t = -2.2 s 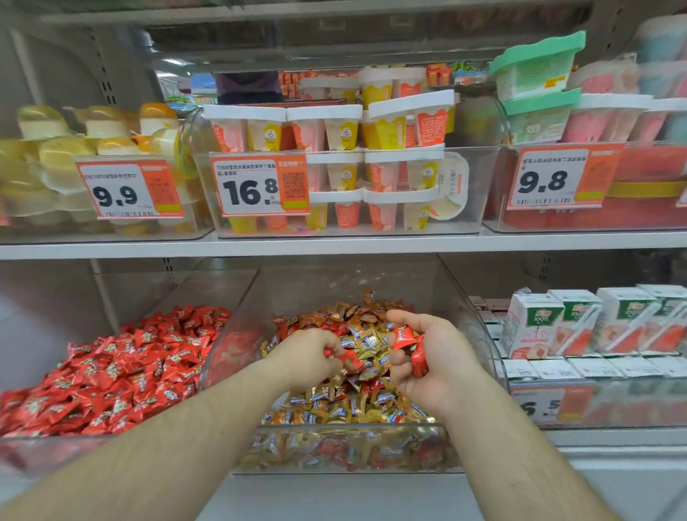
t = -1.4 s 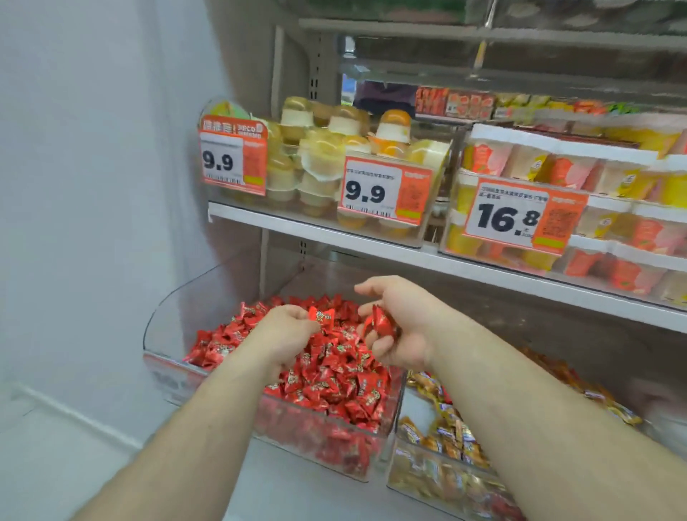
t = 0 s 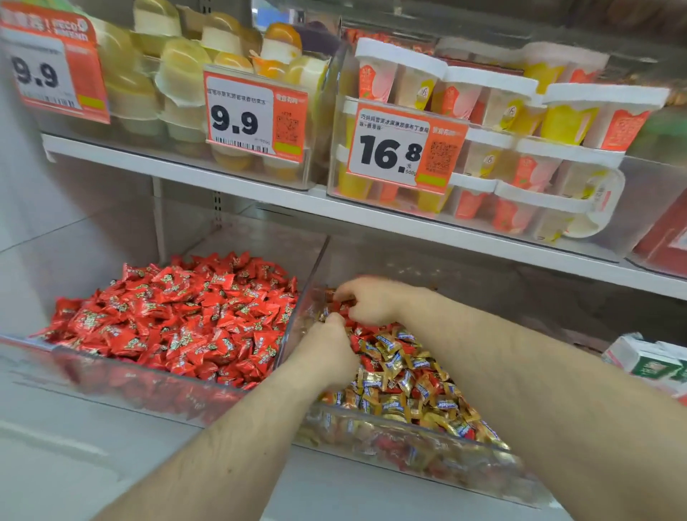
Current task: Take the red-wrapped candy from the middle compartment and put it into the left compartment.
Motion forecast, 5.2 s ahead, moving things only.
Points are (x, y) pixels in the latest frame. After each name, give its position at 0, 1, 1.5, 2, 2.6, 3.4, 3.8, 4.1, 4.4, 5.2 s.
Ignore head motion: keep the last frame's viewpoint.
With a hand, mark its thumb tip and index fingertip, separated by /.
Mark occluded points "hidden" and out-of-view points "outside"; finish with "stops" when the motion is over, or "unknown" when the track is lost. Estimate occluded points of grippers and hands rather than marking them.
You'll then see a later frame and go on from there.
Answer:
red-wrapped candy: hidden hidden hidden hidden hidden hidden (394, 321) (268, 285) hidden hidden
red-wrapped candy: hidden hidden hidden hidden hidden (458, 389) (432, 354) (325, 309) (232, 286) hidden
left hand: (340, 356)/(341, 322) (369, 383)/(389, 369) (423, 404)/(401, 368) (362, 363)/(389, 356) (399, 359)/(377, 357) (406, 375)/(384, 370) (398, 315)/(382, 318) (264, 264)/(288, 251) (206, 280)/(221, 270) (366, 331)/(389, 332)
right hand: (352, 312)/(335, 301) (436, 332)/(434, 408) (492, 397)/(460, 371) (488, 408)/(461, 354) (451, 406)/(415, 397) (434, 405)/(425, 391) (437, 333)/(445, 358) (329, 275)/(335, 301) (232, 262)/(237, 283) (427, 334)/(405, 336)

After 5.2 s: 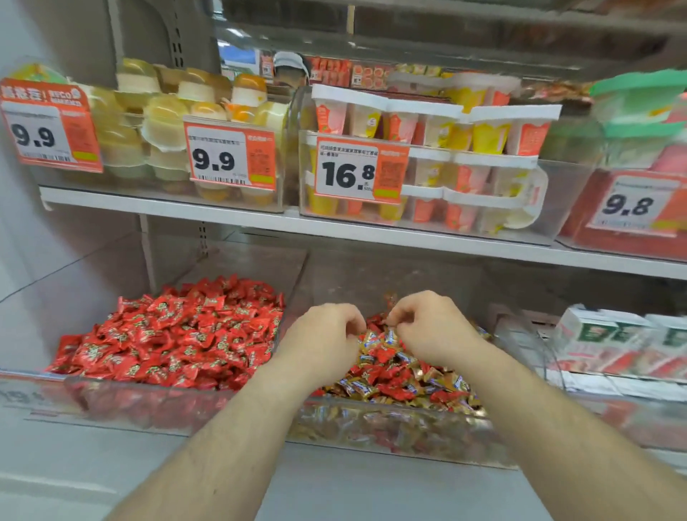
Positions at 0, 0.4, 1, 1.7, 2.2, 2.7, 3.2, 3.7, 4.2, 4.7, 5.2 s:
bunch of red-wrapped candies: hidden hidden hidden (411, 340) (452, 329) (428, 362) (398, 403) (359, 457) (337, 495) outside outside
red-wrapped candy: hidden hidden hidden hidden hidden hidden (361, 351) (325, 489) outside outside (242, 502)
left hand: (348, 329)/(368, 328) (329, 371)/(370, 359) (342, 373)/(362, 369) (327, 379)/(358, 366) (351, 345)/(345, 349) (355, 380)/(333, 367) (382, 358)/(350, 352) (354, 502)/(316, 498) outside outside (274, 488)/(238, 511)
right hand: (403, 327)/(383, 330) (401, 390)/(371, 373) (424, 361)/(413, 370) (409, 349)/(394, 325) (452, 328)/(429, 317) (420, 327)/(429, 334) (432, 390)/(409, 394) (359, 475)/(378, 468) outside outside (282, 506)/outside

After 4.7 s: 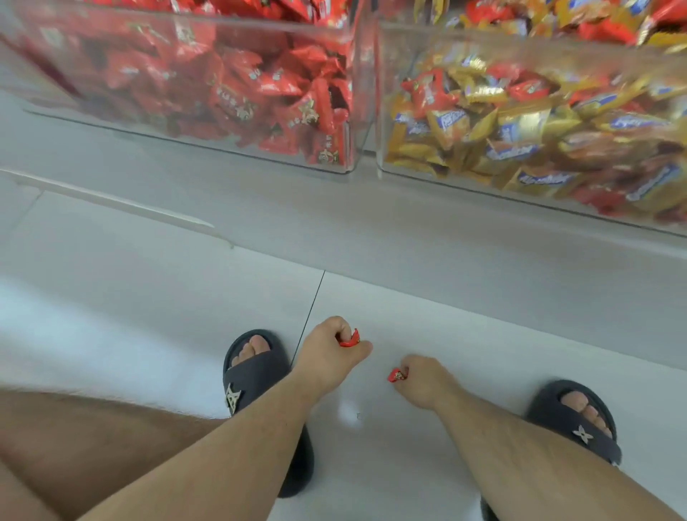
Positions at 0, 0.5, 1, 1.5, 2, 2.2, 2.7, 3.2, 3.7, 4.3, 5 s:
red-wrapped candy: (397, 375) (380, 284) hidden hidden hidden hidden hidden hidden hidden hidden hidden
bunch of red-wrapped candies: (450, 307) (402, 336) hidden hidden hidden hidden hidden hidden hidden hidden hidden
red-wrapped candy: (350, 338) (318, 246) hidden hidden hidden hidden hidden hidden hidden hidden hidden
left hand: (365, 345)/(342, 343) (370, 236)/(311, 256) unknown
right hand: (399, 379)/(405, 383) (382, 262)/(369, 299) unknown

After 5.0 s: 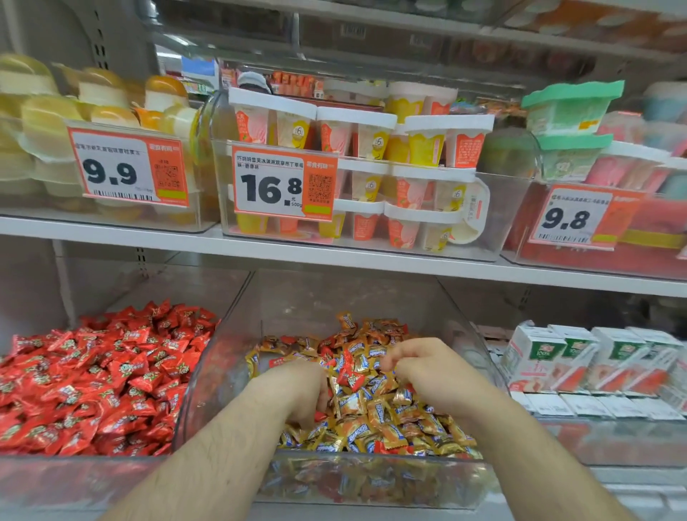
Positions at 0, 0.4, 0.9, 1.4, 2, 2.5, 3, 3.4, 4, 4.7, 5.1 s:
bunch of red-wrapped candies: (313, 358) (315, 365) (292, 345) (115, 339) hidden hidden hidden hidden hidden hidden hidden
bunch of red-wrapped candies: hidden (351, 369) (349, 347) (187, 319) hidden hidden hidden hidden hidden hidden hidden
left hand: (304, 420)/(319, 411) (306, 375)/(316, 364) (300, 322)/(309, 337) (110, 326)/(133, 306) (124, 421)/(107, 404) (112, 356)/(112, 335) (251, 384)/(293, 369) (249, 419)/(258, 409) (264, 385)/(295, 387) (326, 417)/(340, 394) (303, 404)/(316, 368)
right hand: (398, 366)/(378, 368) (364, 367)/(364, 362) (337, 330)/(331, 346) (166, 298)/(171, 315) (147, 412)/(134, 431) (142, 356)/(124, 352) (311, 350)/(291, 370) (318, 403)/(286, 396) (351, 389)/(342, 403) (456, 403)/(444, 388) (427, 407)/(413, 362)

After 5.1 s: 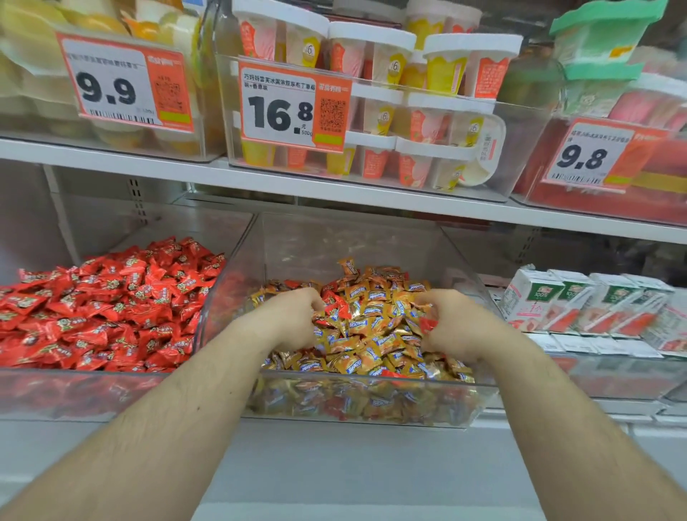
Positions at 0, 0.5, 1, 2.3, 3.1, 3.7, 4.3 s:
bunch of red-wrapped candies: (427, 323) (463, 369) hidden (276, 270) hidden hidden hidden
red-wrapped candy: hidden hidden (381, 346) (195, 239) hidden hidden hidden
left hand: (309, 338)/(320, 308) (411, 372)/(402, 375) (373, 355)/(358, 348) (198, 265)/(202, 261) (175, 279)/(199, 231) (366, 351)/(353, 322) (286, 300)/(298, 276)
right hand: (427, 342)/(415, 304) (431, 337)/(448, 349) (431, 383)/(445, 366) (256, 265)/(273, 262) (237, 238)/(232, 243) (401, 331)/(427, 332) (317, 291)/(323, 293)

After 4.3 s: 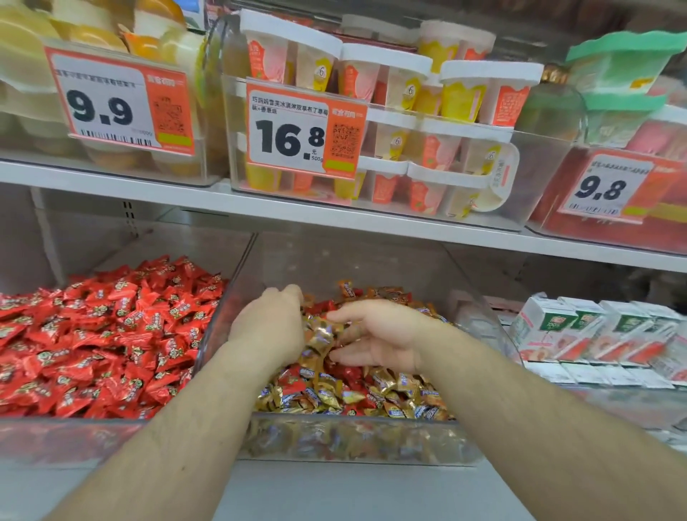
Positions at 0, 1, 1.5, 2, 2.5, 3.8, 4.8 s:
bunch of red-wrapped candies: hidden hidden (413, 368) (446, 325) hidden hidden (145, 268)
red-wrapped candy: hidden hidden (345, 403) (351, 395) hidden (331, 330) (92, 301)
left hand: (288, 327)/(300, 301) (276, 353)/(313, 353) (335, 384)/(354, 387) (352, 391)/(350, 387) (334, 346)/(349, 356) (338, 332)/(335, 330) (96, 289)/(98, 302)
right hand: (321, 320)/(327, 321) (361, 405)/(367, 398) (412, 388)/(436, 379) (439, 342)/(427, 322) (423, 375)/(398, 353) (361, 400)/(358, 401) (135, 268)/(113, 272)

